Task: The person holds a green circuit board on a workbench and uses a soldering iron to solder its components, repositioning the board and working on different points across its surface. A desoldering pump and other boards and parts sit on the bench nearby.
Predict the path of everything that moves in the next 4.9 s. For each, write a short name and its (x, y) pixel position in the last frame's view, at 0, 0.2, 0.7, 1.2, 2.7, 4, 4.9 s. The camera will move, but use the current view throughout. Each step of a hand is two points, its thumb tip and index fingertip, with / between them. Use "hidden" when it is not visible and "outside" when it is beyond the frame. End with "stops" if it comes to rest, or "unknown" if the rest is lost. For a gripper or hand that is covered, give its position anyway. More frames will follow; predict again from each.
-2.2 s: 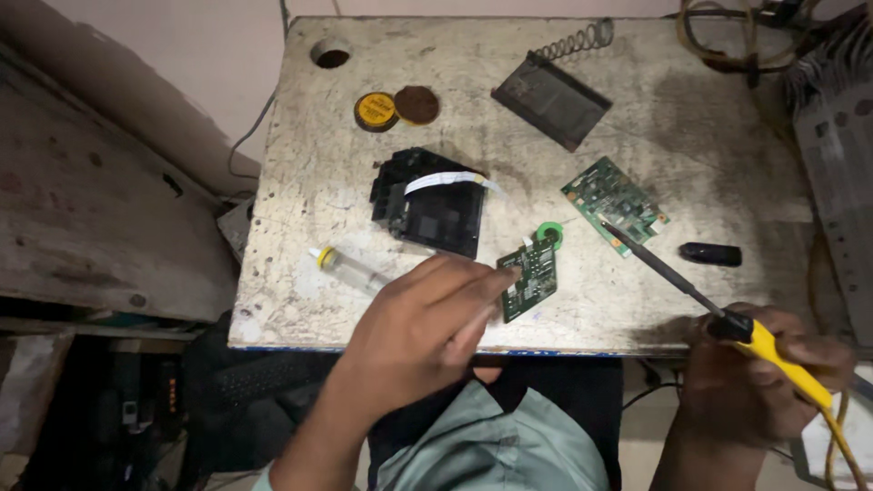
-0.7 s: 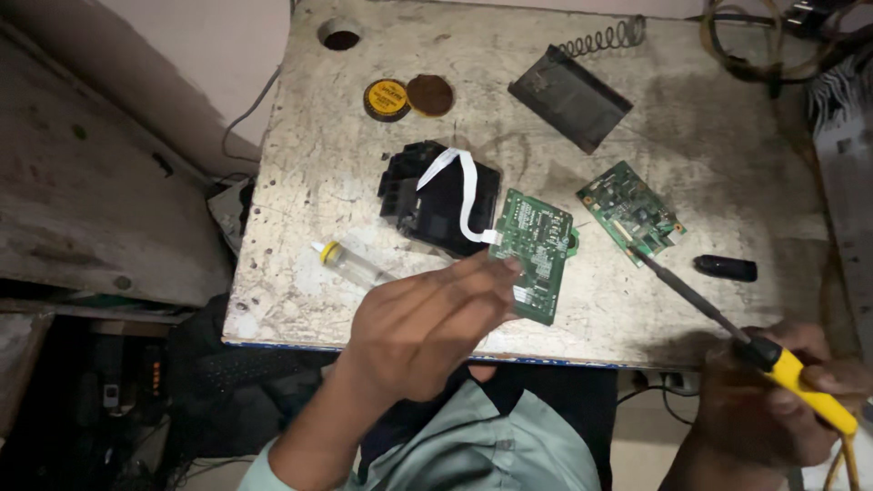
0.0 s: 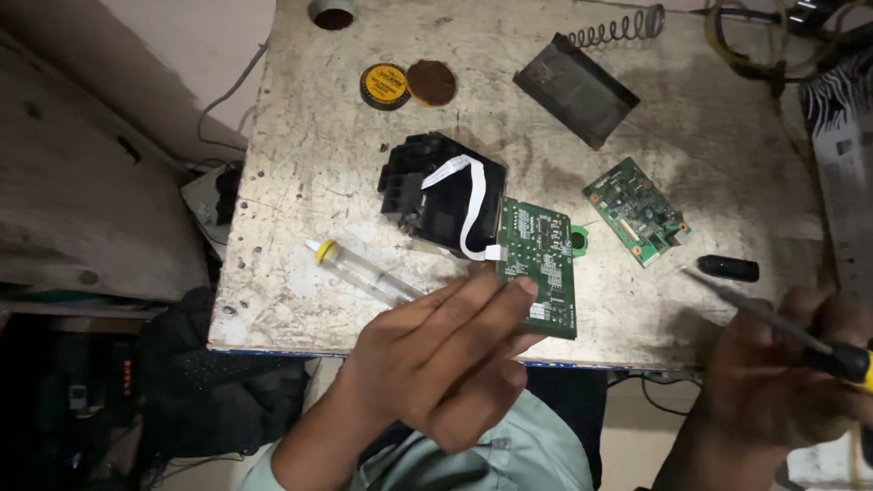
yellow-handled soldering iron: (839, 360) (828, 346) (794, 312) (789, 304) (792, 312) (828, 342) (848, 376)
left hand: (519, 326)/(486, 355) (518, 333)/(491, 351) (519, 344)/(497, 345) (530, 348)/(495, 357) (526, 351)/(508, 359) (541, 352)/(523, 365) (529, 352)/(527, 375)
right hand: (852, 385)/(841, 347) (872, 377)/(848, 333) (870, 352)/(819, 304) (861, 342)/(809, 296) outside/(823, 300) outside/(867, 326) outside

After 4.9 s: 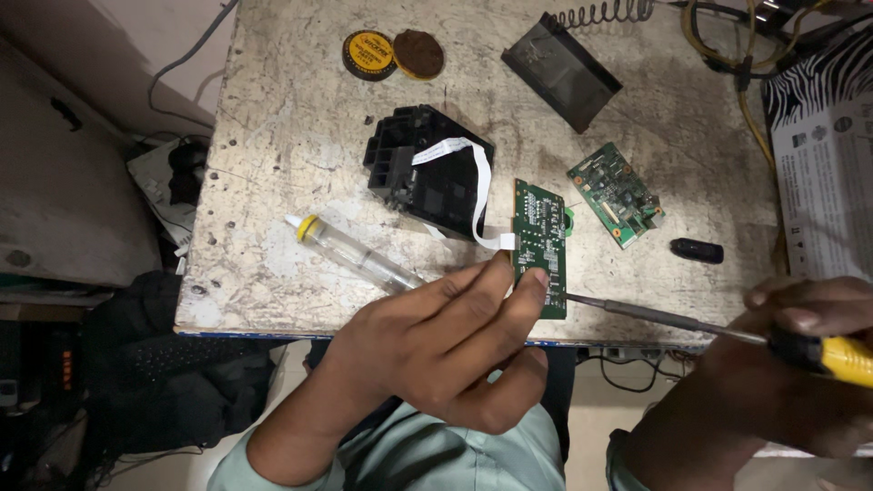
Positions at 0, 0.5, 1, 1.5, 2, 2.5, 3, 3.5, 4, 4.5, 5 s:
green circuit board with white ribbon cable: (540, 248) (541, 250) (540, 248) (540, 248) (540, 249) (535, 245) (517, 237) stops
yellow-handled soldering iron: (799, 349) (783, 343) (788, 338) (788, 338) (797, 343) (821, 314) (726, 272) (712, 254) (710, 252) stops
left hand: (524, 329)/(527, 350) (530, 334)/(525, 344) (531, 332)/(525, 346) (533, 330)/(520, 343) (535, 333)/(532, 348) (518, 322)/(516, 337) (501, 303)/(481, 302) (516, 316)/(489, 294) (517, 318)/(475, 309) (511, 310)/(479, 307) (517, 317)/(480, 308)
right hand: outside/(838, 326) (863, 408)/(823, 326) (867, 393)/(826, 317) (872, 391)/(818, 322) outside/(838, 323) (864, 351)/(850, 308) (771, 304)/(796, 288) (745, 275)/(766, 265) (746, 271)/(772, 260) (745, 270)/(771, 258) (748, 264)/(769, 254)

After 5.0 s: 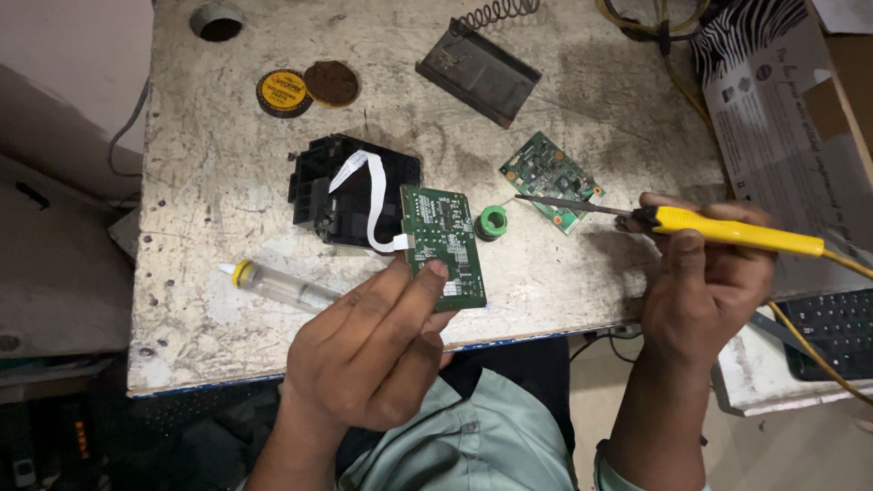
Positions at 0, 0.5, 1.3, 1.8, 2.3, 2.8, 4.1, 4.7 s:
yellow-handled soldering iron: (651, 218) (649, 219) (647, 218) (655, 207) (651, 203) (648, 201) stops
right hand: (691, 228)/(711, 214) (687, 229)/(708, 214) (690, 226)/(709, 212) (700, 211)/(704, 200) (698, 200)/(704, 186) (693, 199)/(698, 184) stops

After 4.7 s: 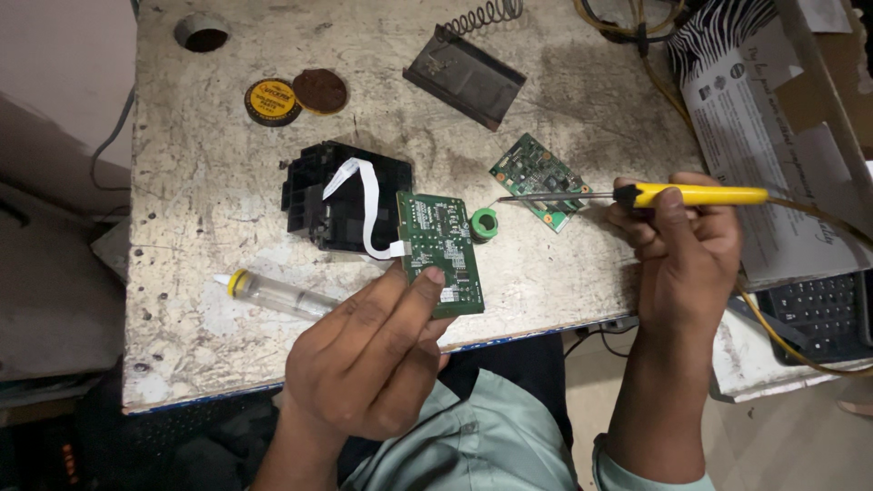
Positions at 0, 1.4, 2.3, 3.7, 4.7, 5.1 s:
yellow-handled soldering iron: (630, 195) (628, 192) (631, 195) (628, 194) (684, 287) (682, 283)
left hand: (452, 327)/(410, 337) (449, 331)/(408, 340) (450, 331)/(408, 340) (457, 330)/(402, 347) (445, 310)/(389, 379) (427, 328)/(399, 366)
right hand: (674, 193)/(677, 175) (671, 190)/(673, 174) (674, 190)/(679, 175) (671, 189)/(674, 173) (734, 303)/(729, 272) (735, 295)/(734, 264)

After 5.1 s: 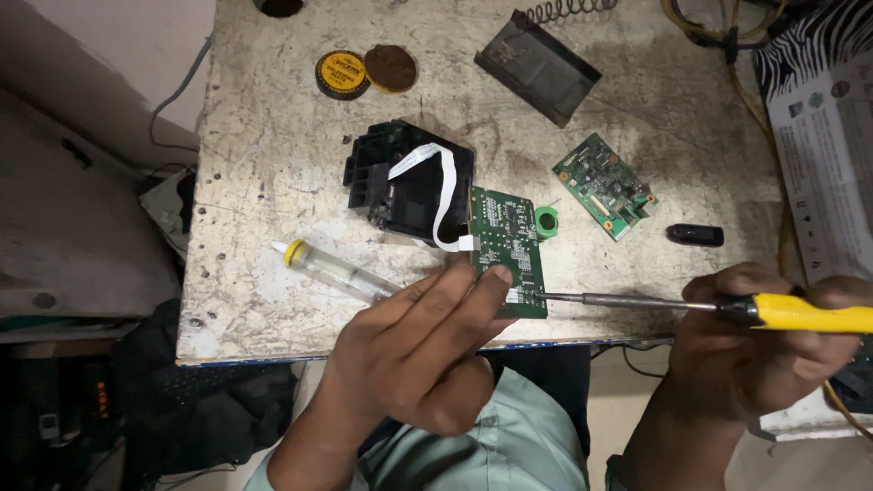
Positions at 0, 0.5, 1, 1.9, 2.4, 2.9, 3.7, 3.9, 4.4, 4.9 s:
green circuit board with white ribbon cable: (509, 252) (509, 251) (508, 248) (509, 249) (509, 251) (501, 246) (478, 230) (469, 224) (478, 223) (480, 224)
yellow-handled soldering iron: (742, 310) (745, 313) (760, 350) (740, 424) (766, 399) (756, 256) (620, 170) (585, 158) (581, 196) (619, 180)
small green solder wire spool: (546, 221) (546, 221) (546, 221) (546, 221) (546, 221) (546, 221) (546, 221) (542, 224) (546, 243) (549, 244)
left hand: (480, 322)/(448, 356) (476, 324)/(439, 366) (481, 328)/(440, 363) (508, 321)/(485, 325) (504, 320)/(481, 324) (504, 300)/(471, 311) (487, 283)/(454, 287) (483, 279)/(444, 285) (485, 269)/(459, 269) (488, 275)/(457, 273)
right hand: (803, 330)/(804, 297) (809, 340)/(805, 308) (831, 392)/(845, 337) (745, 466)/(735, 447) (778, 419)/(793, 398) (823, 285)/(827, 272) (573, 249)/(600, 233) (559, 235)/(555, 224) (565, 285)/(571, 259) (530, 249)/(586, 231)

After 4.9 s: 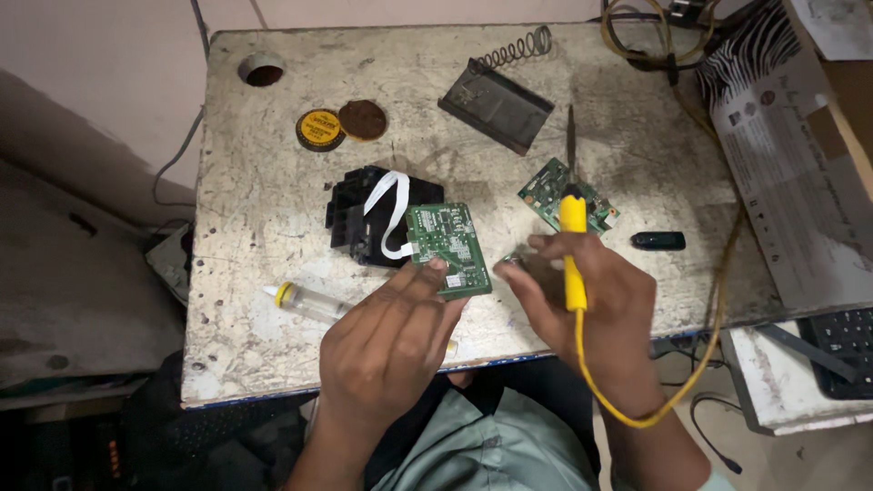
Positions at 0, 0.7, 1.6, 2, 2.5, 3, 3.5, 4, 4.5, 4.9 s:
yellow-handled soldering iron: (573, 199) (613, 180) (690, 167) (785, 234) (775, 269) (778, 174) (735, 170) (736, 192) (752, 141) (748, 139)
small green solder wire spool: (517, 263) (524, 273) (542, 256) stops
right hand: (503, 269)/(549, 248) (559, 255)/(603, 250) (703, 251)/(706, 205) (844, 317)/(842, 268) (831, 305)/(815, 269) (846, 176)/(829, 161) (814, 200)/(800, 187) (793, 216)/(840, 190) (847, 118)/(809, 141) (834, 117)/(803, 135)

